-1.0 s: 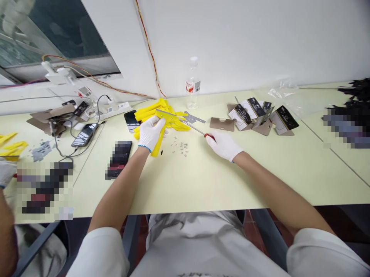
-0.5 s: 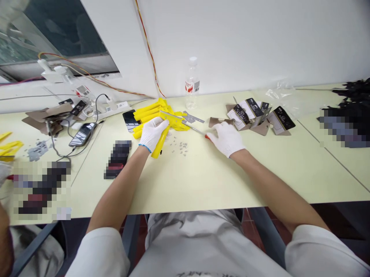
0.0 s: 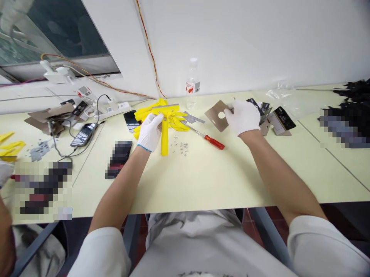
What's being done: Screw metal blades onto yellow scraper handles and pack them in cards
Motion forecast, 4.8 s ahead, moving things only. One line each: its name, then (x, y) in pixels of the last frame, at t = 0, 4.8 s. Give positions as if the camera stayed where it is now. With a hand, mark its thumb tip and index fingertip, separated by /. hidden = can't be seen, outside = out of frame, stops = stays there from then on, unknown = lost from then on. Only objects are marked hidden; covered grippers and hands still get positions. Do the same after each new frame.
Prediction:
yellow scraper with blade: (165, 131) (221, 113)
folded cardboard packaging card: (220, 115) (219, 103)
left hand: (162, 114)/(156, 119) (175, 132)/(175, 125)

